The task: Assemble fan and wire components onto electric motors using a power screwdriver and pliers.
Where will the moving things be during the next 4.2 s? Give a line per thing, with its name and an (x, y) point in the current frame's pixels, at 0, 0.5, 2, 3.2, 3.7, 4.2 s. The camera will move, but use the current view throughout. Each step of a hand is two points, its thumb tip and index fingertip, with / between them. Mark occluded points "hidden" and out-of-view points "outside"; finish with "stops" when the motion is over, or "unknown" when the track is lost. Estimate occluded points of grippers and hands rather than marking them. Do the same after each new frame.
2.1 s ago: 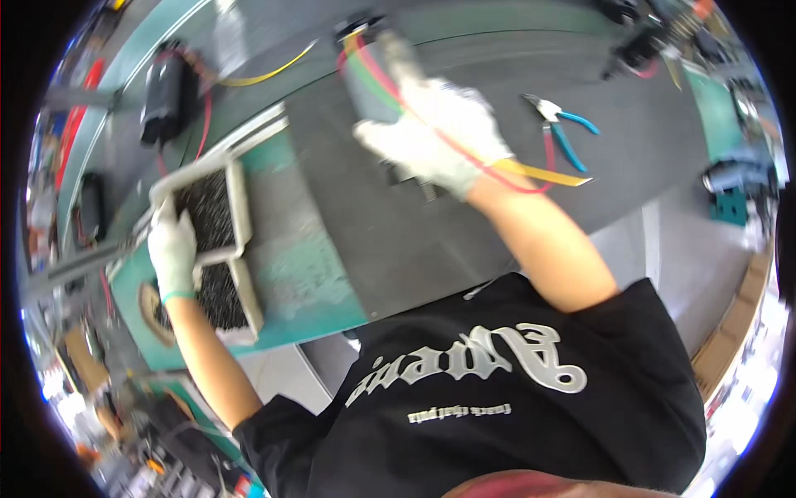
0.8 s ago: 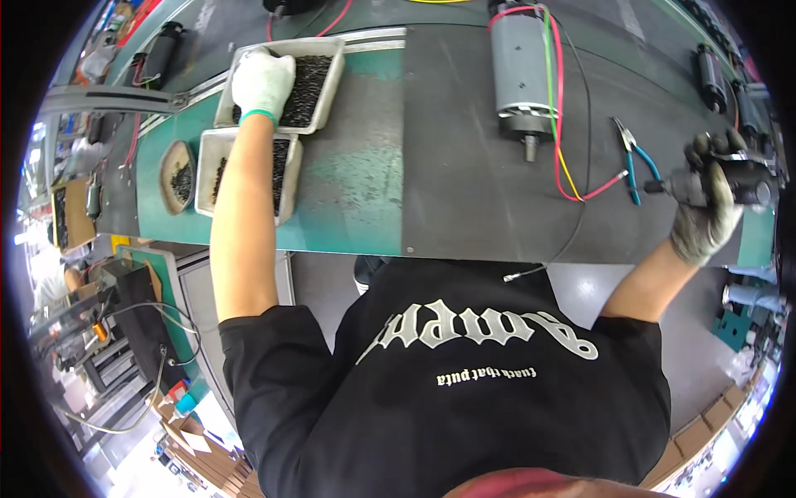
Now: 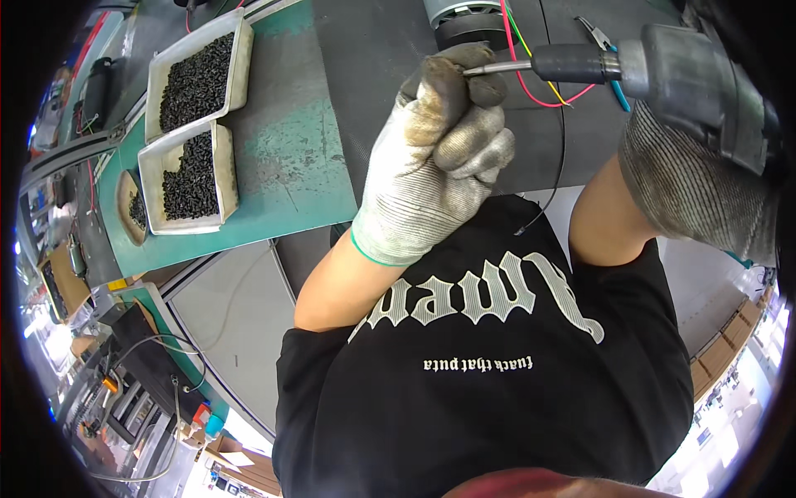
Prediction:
grey cylindrical motor with fan and wires: (465, 15) (465, 15) (472, 26) (481, 29) outside outside
black and grey power screwdriver: (690, 81) (674, 62) (618, 26) (597, 40) (650, 56) (688, 72)
left hand: (396, 65)/(470, 47) (429, 58)/(482, 73) (473, 64)/(494, 67) (473, 72)/(499, 67) (505, 66)/(508, 69) (163, 172)/(164, 169)

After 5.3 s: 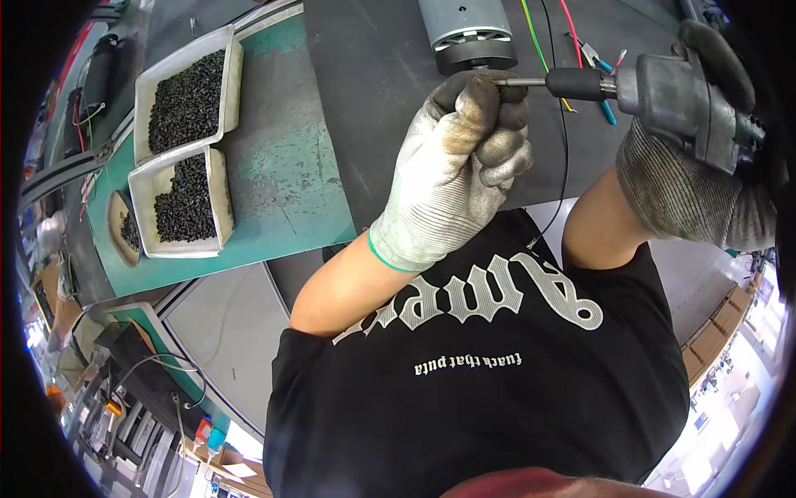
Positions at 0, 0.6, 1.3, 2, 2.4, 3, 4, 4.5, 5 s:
grey cylindrical motor with fan and wires: (468, 27) (468, 27) (470, 40) (474, 43) (463, 18) outside stops
black and grey power screwdriver: (684, 102) (650, 94) (611, 54) (568, 43) (603, 15) hidden hidden hidden (686, 6)
blue-handled pliers: (595, 62) (595, 62) (595, 62) hidden hidden hidden (734, 159) (699, 104) (680, 70)
left hand: (460, 82)/(519, 78) (490, 105)/(503, 116) (461, 73)/(490, 86) (490, 81)/(505, 102) (479, 73)/(493, 84) (377, 143)/(357, 150) (117, 214)/(111, 215) (110, 220)/(111, 212) (111, 225)/(107, 213)

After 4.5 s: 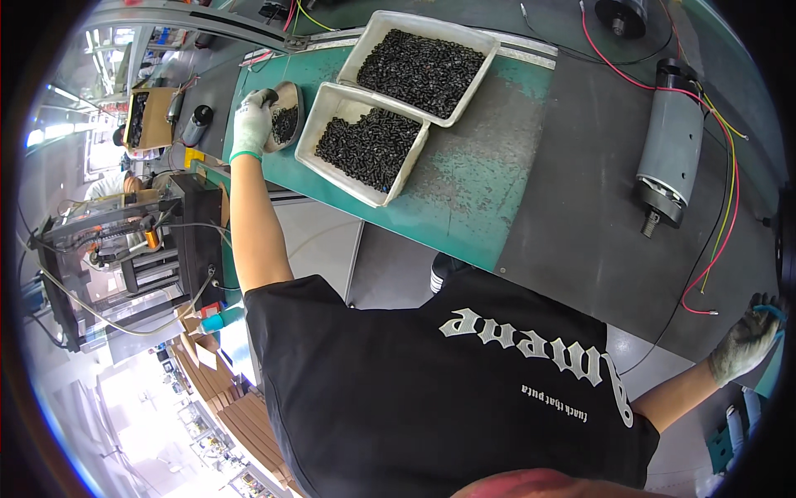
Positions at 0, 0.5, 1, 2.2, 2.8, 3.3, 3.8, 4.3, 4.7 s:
grey cylindrical motor with fan and wires: (672, 147) (672, 147) (672, 147) (672, 147) (709, 214) (715, 273) (706, 276) (725, 175) hidden
blue-handled pliers: (769, 317) (768, 286) (729, 277) (768, 199) (753, 288) (752, 344) (746, 242) stops
left hand: (269, 101)/(273, 95) (267, 105)/(269, 94) (690, 208)/(703, 178) (681, 119)/(673, 88) (752, 240)/(759, 131) (688, 336)/(763, 288) (674, 354)/(738, 289) (669, 320)/(719, 276) (460, 253)/(473, 237)
right hand: (770, 324)/(772, 303) (751, 291)/(764, 274) (734, 298)/(761, 246) (756, 194)/(756, 191) (729, 318)/(741, 255) unknown

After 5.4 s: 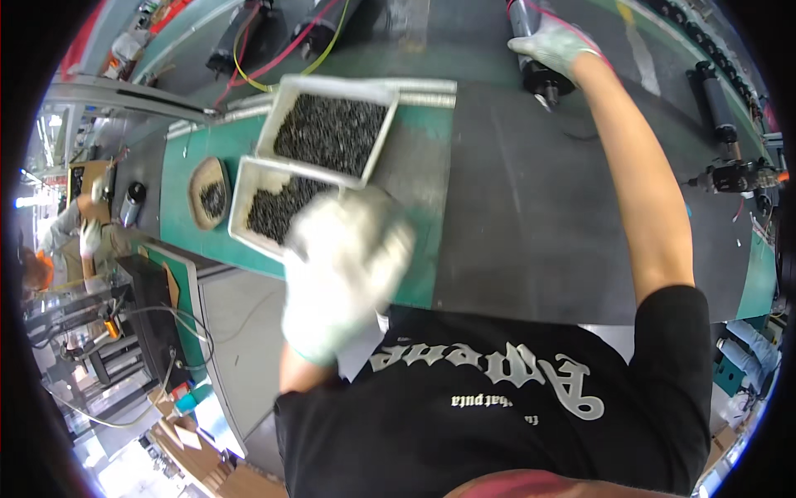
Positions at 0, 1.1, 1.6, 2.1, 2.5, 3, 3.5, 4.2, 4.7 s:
grey cylindrical motor with fan and wires: (537, 44) (534, 122) (534, 122) (534, 122) (534, 122) (535, 159) (541, 170) (544, 158) (548, 127)
black and grey power screwdriver: (734, 178) (729, 161) (693, 275) (703, 312) (661, 296) (656, 229) (629, 219) (625, 212) (684, 206)
left hand: (408, 235)/(395, 211) (315, 96)/(300, 90) (486, 329)/(518, 289) (565, 268)/(596, 272) (565, 262)/(562, 289) (531, 212)/(547, 215) (534, 215)/(559, 224) (541, 205)/(549, 221) (549, 242)/(539, 228)
right hand: (516, 45)/(534, 30) (721, 163)/(716, 138) (722, 281)/(730, 226) (716, 318)/(737, 261) (705, 301)/(725, 248) (697, 232)/(714, 195) (654, 201)/(673, 165) (640, 182)/(665, 147) (723, 171)/(727, 173)

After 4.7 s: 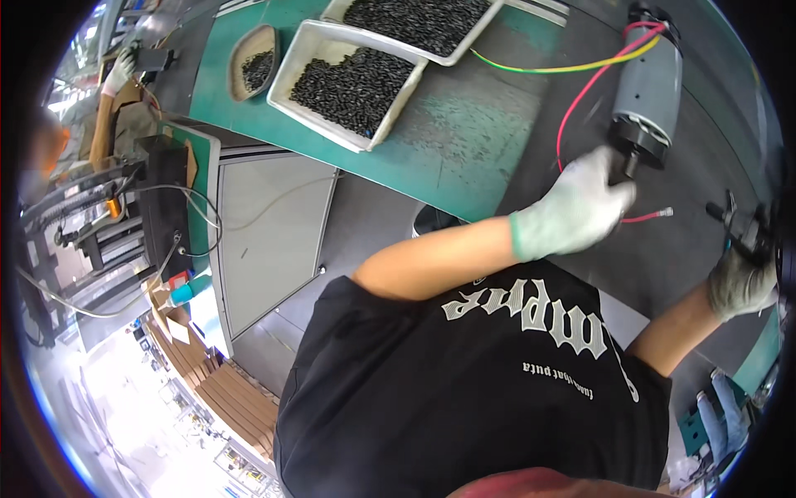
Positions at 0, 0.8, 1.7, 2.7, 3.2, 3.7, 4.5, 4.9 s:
grey cylindrical motor with fan and wires: (648, 87) (649, 98) (642, 127) (657, 105) (667, 90) stops
black and grey power screwdriver: (751, 230) (770, 241) (736, 227) (738, 185) hidden hidden hidden hidden
blue-handled pliers: (739, 228) (739, 228) (739, 228) (739, 228) (739, 228) (739, 228) (727, 198) (737, 207)
left hand: (633, 194)/(623, 177) (340, 46)/(339, 40) (626, 154)/(638, 182) (646, 173)/(646, 197) (260, 50)/(257, 48) (262, 36)/(260, 33) (501, 13)/(540, 20) (687, 122)/(691, 131)

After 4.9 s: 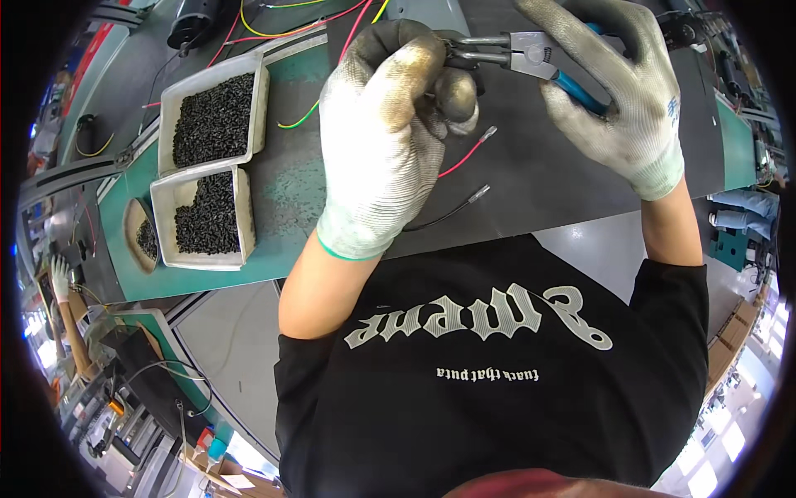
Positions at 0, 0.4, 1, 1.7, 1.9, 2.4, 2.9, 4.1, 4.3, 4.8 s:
grey cylindrical motor with fan and wires: (432, 17) (432, 17) (482, 30) (535, 63) (533, 78) outside hidden hidden hidden hidden
grey cylindrical motor with fan and wires: outside outside outside outside outside outside outside (438, 40) stops
black and grey power screwdriver: (682, 27) (682, 27) (682, 27) (682, 27) (682, 27) (682, 27) (682, 27) (682, 27) (689, 12) (681, 15)
blue-handled pliers: (547, 62) (529, 48) outside (651, 36) (608, 28) hidden hidden (589, 51) stops
left hand: (414, 47)/(437, 47) (421, 31)/(427, 22) outside (564, 148)/(550, 20) (571, 182)/outside (556, 119)/(522, 58) (368, 233)/(371, 197) (210, 102)/(197, 95) (192, 113)/(181, 105) (400, 98)/(441, 98)
right hand: (568, 91)/outside (553, 63)/outside (583, 28)/outside (674, 34)/outside (605, 46)/(622, 15) outside outside (717, 59)/(741, 77) (681, 29)/(683, 18) unknown

